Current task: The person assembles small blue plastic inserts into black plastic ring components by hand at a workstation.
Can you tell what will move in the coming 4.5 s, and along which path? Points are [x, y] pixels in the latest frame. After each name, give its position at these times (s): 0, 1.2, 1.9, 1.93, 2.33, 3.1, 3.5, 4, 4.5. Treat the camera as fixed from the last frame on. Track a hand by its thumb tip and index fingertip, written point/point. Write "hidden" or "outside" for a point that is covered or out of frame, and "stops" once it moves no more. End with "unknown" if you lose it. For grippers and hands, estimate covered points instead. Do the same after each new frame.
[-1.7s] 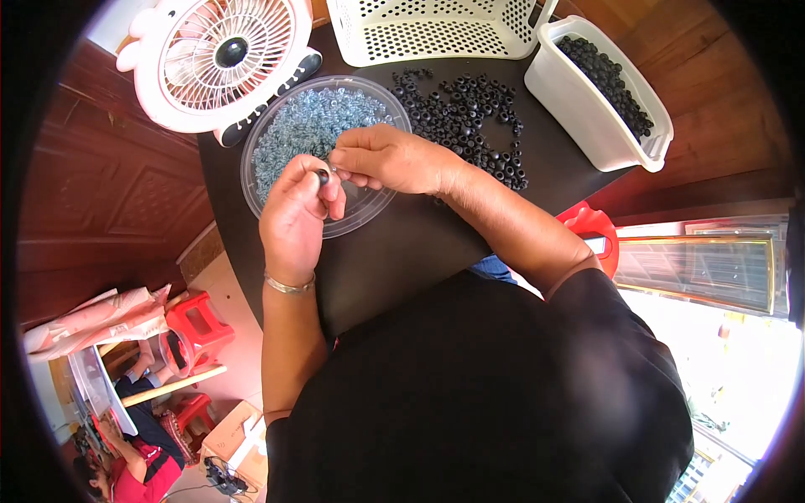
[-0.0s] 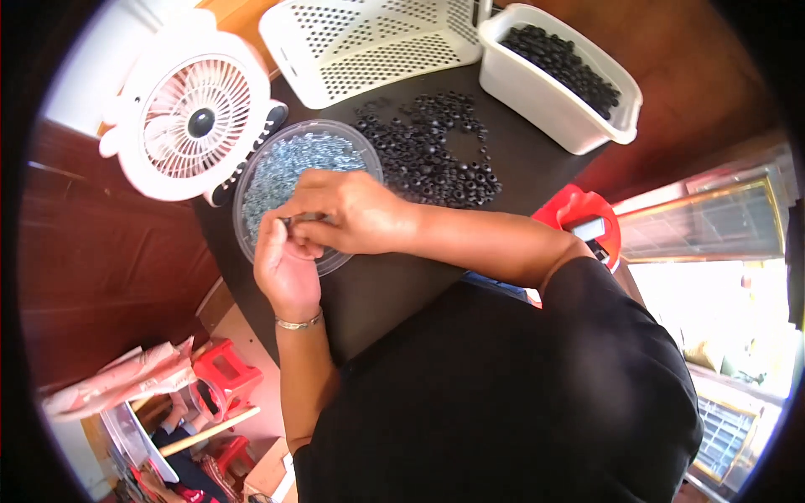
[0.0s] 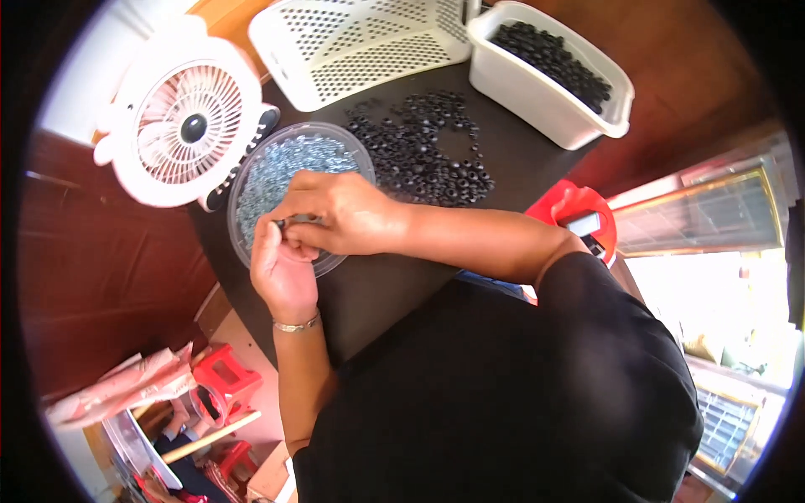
black plastic ring: [279, 225] [290, 224] [298, 225] [297, 225] [304, 218] [305, 220] [302, 222] [303, 228] [326, 210]
small blue plastic insert: hidden hidden [299, 196] [299, 197] [302, 208] [303, 213] hidden hidden hidden
left hand: [269, 222]/[290, 210] [278, 226]/[293, 225] [285, 227]/[304, 224] [284, 227]/[303, 224] [293, 222]/[306, 223] [295, 223]/[308, 221] [290, 225]/[305, 218] [293, 228]/[305, 224] [304, 224]/[315, 216]
right hand: [299, 226]/[282, 216] [465, 131]/[471, 125] [311, 194]/[293, 188] [309, 195]/[291, 189] [312, 204]/[293, 198] [314, 218]/[308, 210] [313, 229]/[306, 210] [313, 236]/[306, 220] [341, 212]/[339, 194]

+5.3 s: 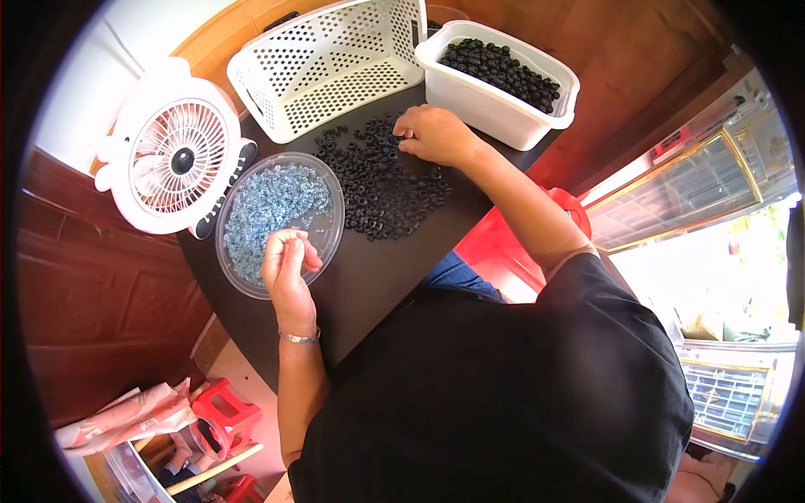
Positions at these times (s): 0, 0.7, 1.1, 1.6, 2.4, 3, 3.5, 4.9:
black plastic ring: hidden [308, 230] [277, 240] [233, 246] [248, 237] [261, 236] [258, 241] [256, 244]
left hand: [294, 238]/[303, 237] [299, 237]/[309, 234] [270, 240]/[281, 237] [224, 250]/[235, 245] [239, 244]/[250, 236] [251, 242]/[265, 236] [247, 243]/[258, 230] [244, 249]/[259, 243]
right hand: [404, 144]/[402, 136] [317, 234]/[304, 229] [288, 235]/[278, 232] [303, 245]/[300, 241] [295, 237]/[287, 233] [263, 236]/[258, 232] [267, 244]/[254, 233] [270, 214]/[264, 213]

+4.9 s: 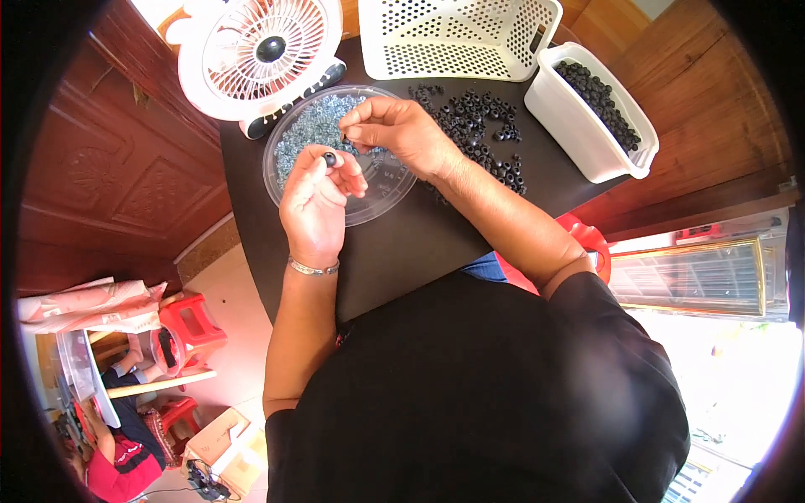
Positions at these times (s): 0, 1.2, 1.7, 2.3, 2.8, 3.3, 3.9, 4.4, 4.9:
black plastic ring: [330, 158] [345, 159] [342, 160] [334, 162] [338, 164] [342, 162] [344, 169] stops
small blue plastic insert: [342, 133] [347, 141] [341, 155] hidden hidden hidden hidden hidden hidden
left hand: [315, 158]/[333, 158] [336, 160]/[347, 160] [335, 160]/[347, 161] [323, 160]/[337, 159] [327, 164]/[340, 165] [317, 166]/[345, 156] [327, 171]/[352, 160] [327, 175]/[356, 145] [327, 171]/[353, 144]
right hand: [350, 137]/[342, 133] [355, 141]/[349, 138] [349, 156]/[347, 152] [344, 171]/[340, 153] [351, 171]/[346, 153] [350, 181]/[345, 149] [353, 183]/[344, 152] [357, 164]/[351, 155] [353, 163]/[357, 153]

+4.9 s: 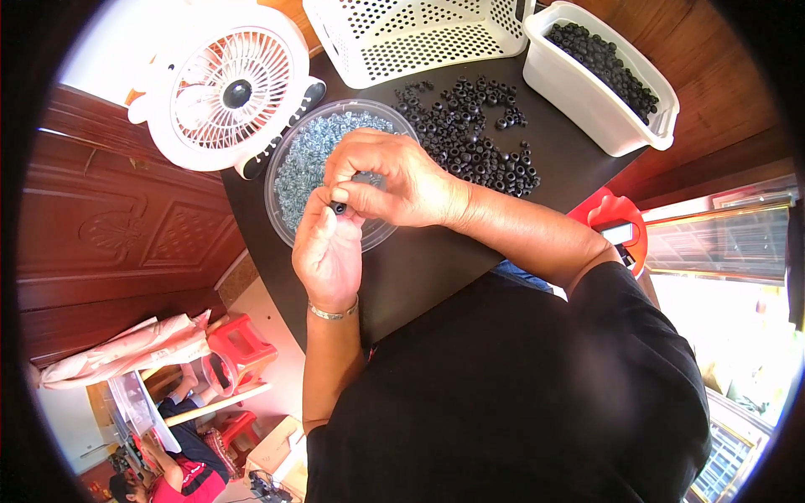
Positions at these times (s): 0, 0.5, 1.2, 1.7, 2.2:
black plastic ring: [338, 206] [338, 204] [330, 207] [335, 206] [352, 188]
left hand: [316, 213]/[338, 176] [316, 209]/[340, 178] [312, 204]/[332, 169] [312, 204]/[339, 180] [322, 202]/[356, 189]
right hand: [340, 199]/[341, 188] [352, 209]/[338, 189] [345, 218]/[346, 199] [342, 217]/[348, 201] [364, 196]/[361, 177]

